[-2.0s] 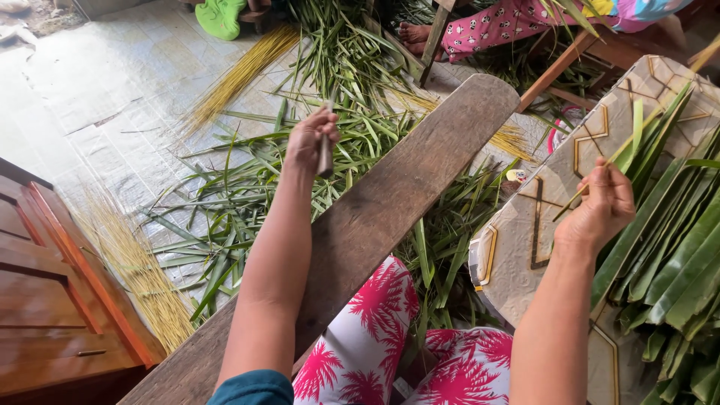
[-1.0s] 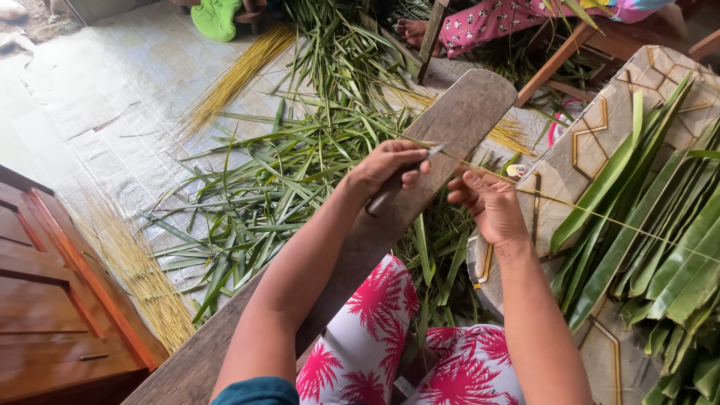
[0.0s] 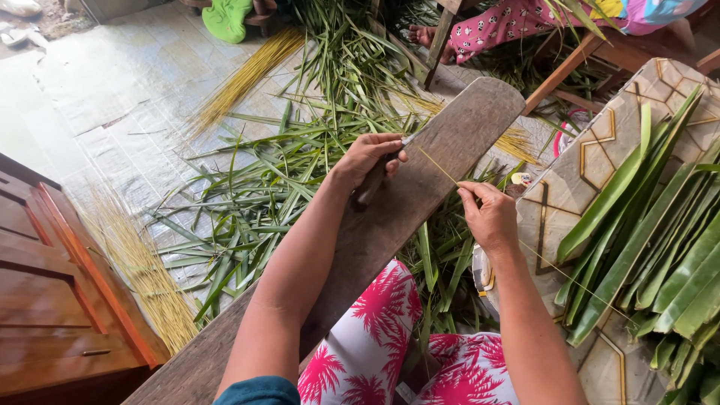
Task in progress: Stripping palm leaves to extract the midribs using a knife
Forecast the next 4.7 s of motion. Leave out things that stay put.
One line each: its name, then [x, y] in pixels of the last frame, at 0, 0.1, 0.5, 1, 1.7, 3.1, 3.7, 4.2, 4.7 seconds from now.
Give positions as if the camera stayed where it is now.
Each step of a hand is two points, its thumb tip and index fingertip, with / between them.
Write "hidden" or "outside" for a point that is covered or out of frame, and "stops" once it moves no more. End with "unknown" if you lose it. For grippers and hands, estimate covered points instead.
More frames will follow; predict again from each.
knife with wooden handle: [380, 171] [383, 171] [391, 174] [382, 172] [382, 164] [400, 168] [347, 142] [340, 141] [403, 180]
thin yellow palm midrib: [520, 241] [519, 241] [520, 242] [522, 241] [510, 226] [496, 222] [471, 197] [470, 195] [493, 217]
left hand: [397, 143]/[402, 136] [400, 145]/[407, 137] [408, 153]/[417, 142] [399, 142]/[407, 131] [392, 137]/[399, 124] [414, 146]/[419, 138] [353, 113]/[357, 104] [346, 115]/[347, 107] [418, 161]/[425, 153]
right hand: [460, 189]/[457, 185] [460, 188]/[458, 185] [459, 188]/[460, 185] [469, 188]/[466, 187] [470, 190]/[468, 189] [440, 161]/[439, 163] [433, 170]/[432, 173] [441, 178]/[437, 177] [445, 167]/[440, 172]

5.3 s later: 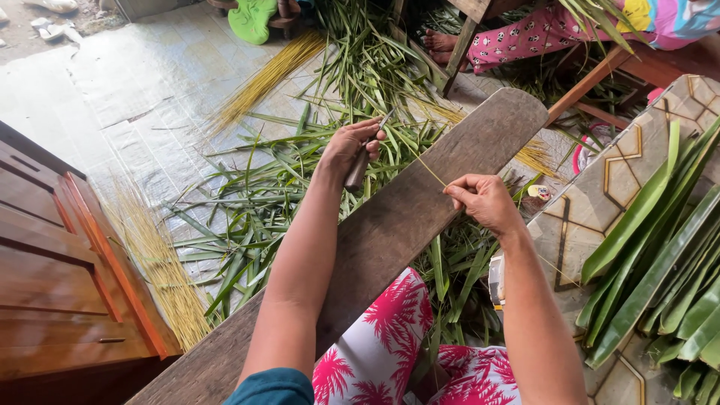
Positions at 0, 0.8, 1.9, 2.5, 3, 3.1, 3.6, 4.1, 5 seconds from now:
knife with wooden handle: [366, 154] [371, 164] [396, 173] [393, 172] [377, 163] [374, 158] [347, 156] [345, 150] [344, 146]
thin yellow palm midrib: [478, 214] [471, 218] [487, 213] [482, 216] [472, 211] [472, 211] [465, 208] [482, 199] [473, 203]
left hand: [376, 125]/[380, 117] [386, 137]/[390, 130] [414, 151]/[421, 144] [411, 149]/[418, 143] [392, 137]/[397, 129] [388, 134]/[392, 126] [358, 126]/[360, 120] [347, 122]/[347, 115] [344, 113]/[345, 107]

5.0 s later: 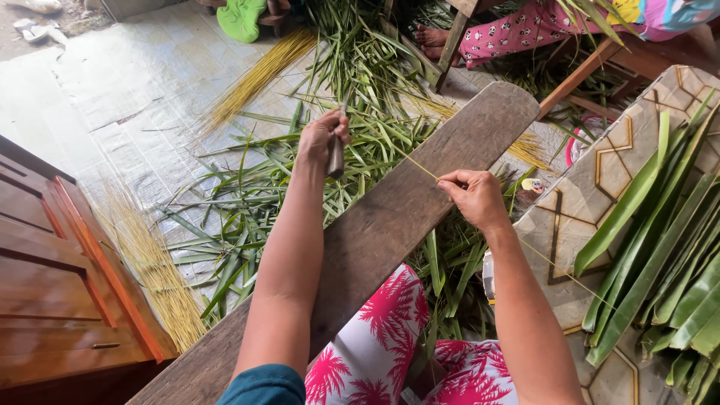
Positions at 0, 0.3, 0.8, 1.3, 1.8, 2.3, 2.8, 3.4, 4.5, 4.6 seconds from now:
knife with wooden handle: [338, 144] [354, 152] [376, 161] [330, 141] [393, 172] [406, 182] [408, 176] [358, 153] [375, 164] [374, 165]
thin yellow palm midrib: [467, 200] [477, 197] [472, 197] [474, 197] [475, 195] [475, 194] [472, 193] [467, 200] [461, 179] [461, 179]
left hand: [336, 111]/[337, 104] [364, 121]/[366, 114] [391, 133]/[397, 127] [329, 111]/[328, 104] [414, 145]/[421, 136] [427, 156]/[433, 149] [427, 150]/[433, 143] [372, 121]/[376, 113] [393, 139]/[398, 134] [394, 139]/[398, 134]
right hand: [443, 185]/[439, 182] [454, 178]/[451, 176] [448, 178]/[446, 175] [451, 184]/[447, 179] [456, 175]/[452, 171] [459, 171]/[454, 173] [457, 170]/[452, 172] [445, 182]/[441, 182] [461, 179]/[456, 178] [460, 179]/[455, 178]

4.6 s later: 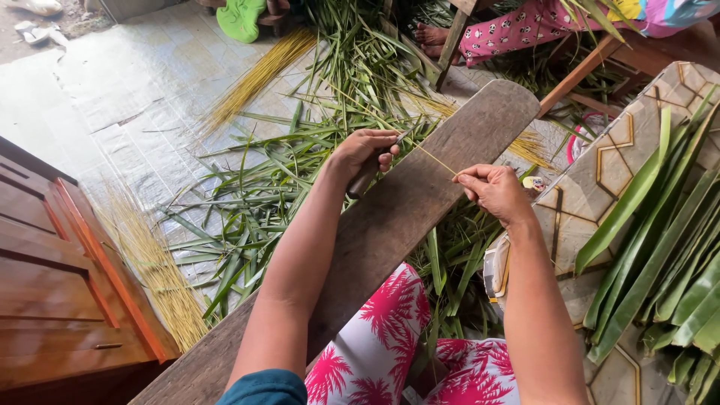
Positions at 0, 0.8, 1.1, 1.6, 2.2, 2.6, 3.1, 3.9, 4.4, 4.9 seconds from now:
knife with wooden handle: [374, 164] [325, 147] [303, 145] [349, 161] [343, 160] [360, 130] [357, 148] [341, 112] [385, 137] [394, 126]
thin yellow palm midrib: [461, 178] [469, 189] [499, 192] [476, 183] [492, 175] [489, 173] [524, 155] [545, 153] [533, 148] [455, 67]
left hand: [394, 137]/[399, 132] [333, 115]/[333, 110] [297, 116]/[302, 112] [359, 137]/[358, 130] [355, 138]/[354, 127] [379, 132]/[378, 111] [367, 157]/[367, 153] [352, 115]/[349, 102] [395, 136]/[389, 141] [415, 131]/[409, 135]
right hand: [461, 178]/[456, 177] [473, 192]/[467, 192] [507, 197]/[502, 200] [484, 190]/[482, 182] [500, 187]/[498, 181] [498, 182]/[495, 175] [546, 159]/[547, 158] [559, 158]/[563, 155] [549, 143]/[548, 149] [459, 163]/[471, 128]

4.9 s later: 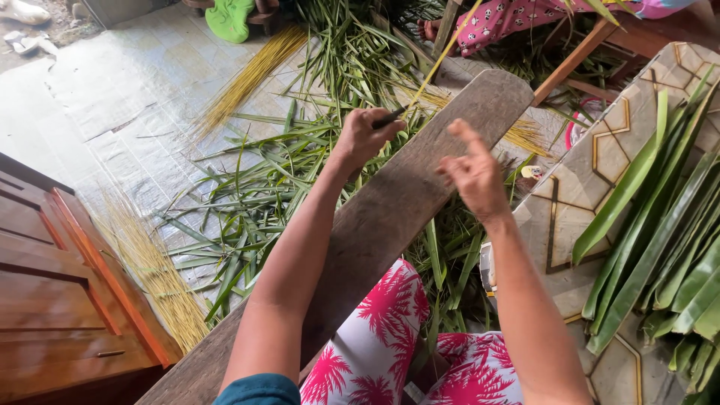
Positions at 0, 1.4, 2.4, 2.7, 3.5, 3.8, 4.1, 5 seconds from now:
knife with wooden handle: [382, 121] [414, 170] [361, 160] [190, 189] [417, 147] [357, 126] [175, 203] [228, 215]
thin yellow palm midrib: [441, 58] [528, 77] [507, 152] [502, 132] [486, 62] hidden hidden hidden
left hand: [404, 126]/[398, 131] [446, 163]/[443, 158] [364, 179]/[361, 176] [226, 187]/[223, 188] [449, 134]/[449, 124] [376, 91]/[378, 92] [194, 191]/[193, 194] [247, 191]/[249, 200]
right hand: [450, 156]/[460, 120] [454, 154]/[452, 143] [550, 130]/[543, 136] [575, 131]/[572, 138] [429, 202]/[415, 168] [481, 156]/[473, 166] [485, 164]/[488, 165] [475, 198]/[477, 186]

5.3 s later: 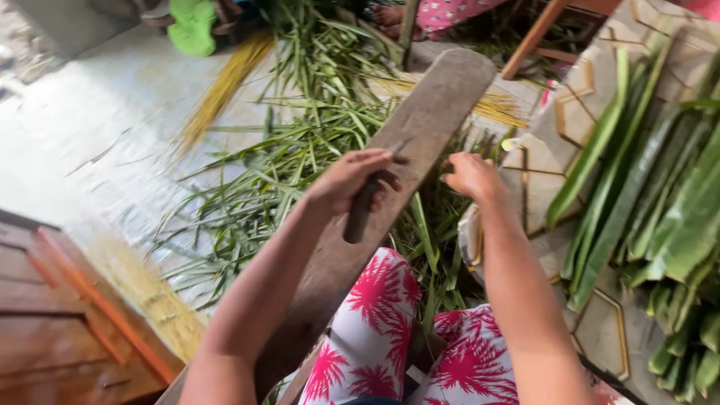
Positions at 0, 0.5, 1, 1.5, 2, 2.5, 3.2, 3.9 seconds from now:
knife with wooden handle: [369, 191] [369, 163] [377, 175] stops
long green palm leaf: [619, 208] [619, 208] [619, 208] [619, 208] [655, 174] [607, 189] [619, 208] [691, 210]
left hand: [384, 154]/[393, 159] [374, 143]/[384, 136] [380, 156]/[390, 153] [387, 159]/[393, 159] stops
right hand: [446, 176]/[448, 170] [449, 171]/[448, 165] [544, 170]/[546, 165] [576, 267]/[585, 271] [637, 273]/[638, 268] [585, 266]/[596, 268] [570, 276]/[600, 265] [671, 272]/[702, 251]

